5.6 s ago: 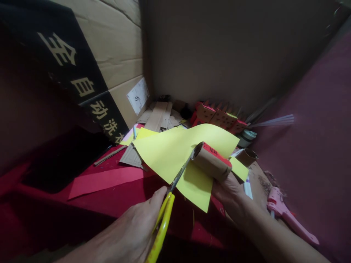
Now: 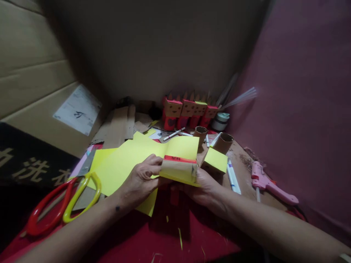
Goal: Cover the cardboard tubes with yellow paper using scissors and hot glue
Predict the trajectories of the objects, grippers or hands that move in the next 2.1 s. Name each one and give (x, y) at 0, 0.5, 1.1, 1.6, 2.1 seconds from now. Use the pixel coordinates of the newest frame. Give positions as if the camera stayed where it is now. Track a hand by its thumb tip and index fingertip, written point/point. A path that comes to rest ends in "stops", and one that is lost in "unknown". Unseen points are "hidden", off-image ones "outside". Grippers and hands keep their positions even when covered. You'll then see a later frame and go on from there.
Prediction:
cardboard tube with red stripe: (179, 169) (179, 173) (179, 175) stops
large yellow paper sheet: (134, 162) (142, 159) (145, 156) stops
left hand: (171, 179)/(174, 181) (171, 182)/(174, 183) (170, 181)/(173, 187) (172, 184)/(175, 188) (170, 190)/(179, 174)
right hand: (175, 168)/(170, 163) (182, 160)/(174, 152) (182, 166)/(175, 156) (182, 171)/(173, 161) (185, 169)/(174, 161)

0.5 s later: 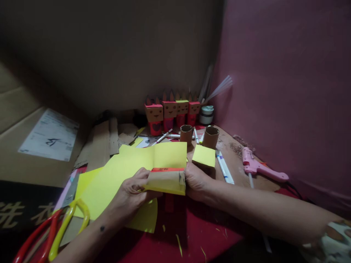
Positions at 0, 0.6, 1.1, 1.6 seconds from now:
left hand: (162, 191)/(164, 191) (160, 190)/(164, 195) (162, 193)/(166, 196) (159, 200)/(167, 180)
right hand: (166, 167)/(157, 160) (166, 173)/(158, 164) (165, 179)/(157, 169) (168, 177)/(157, 170)

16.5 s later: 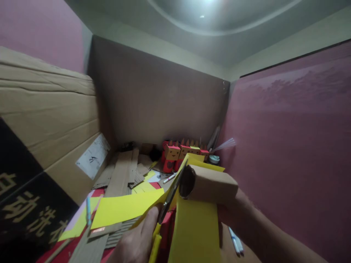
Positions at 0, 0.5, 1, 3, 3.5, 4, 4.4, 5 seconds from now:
scissors with red and yellow handles: (155, 216) (144, 198) (128, 169) (146, 213) stops
cardboard tube with red stripe: (209, 185) (186, 175) (193, 176) (182, 204) (184, 202) (187, 196) (190, 188) (191, 191)
large yellow paper sheet: (165, 196) (139, 189) (154, 170) (165, 172) stops
yellow paper strip: (196, 226) (175, 218) (185, 220) outside outside (206, 247) (187, 199) (177, 201)
right hand: (204, 182)/(197, 169) (180, 167)/(173, 161) (187, 170)/(181, 167) (193, 208)/(186, 207) (190, 207)/(181, 205) (194, 201)/(188, 206) (197, 200)/(190, 207) (199, 196)/(192, 192)

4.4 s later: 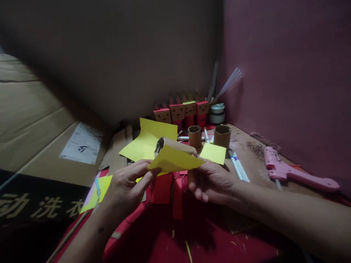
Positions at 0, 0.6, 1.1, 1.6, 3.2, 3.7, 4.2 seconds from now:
cardboard tube with red stripe: (177, 148) (177, 151) (173, 159) (174, 160) hidden hidden (171, 159)
yellow paper strip: (174, 161) (164, 165) (166, 170) (168, 172) hidden hidden (174, 178)
pink hot glue gun: (289, 171) (289, 171) (289, 171) (289, 171) (293, 165) (291, 161) (282, 178)
left hand: (157, 171)/(162, 174) (157, 168)/(156, 159) (158, 171)/(157, 167) (162, 173)/(164, 174) unknown
right hand: (187, 159)/(179, 167) (188, 154)/(180, 153) (185, 159)/(177, 157) (184, 162)/(175, 160) (298, 162)/(280, 140) (295, 173)/(289, 146) (262, 188)/(238, 154)

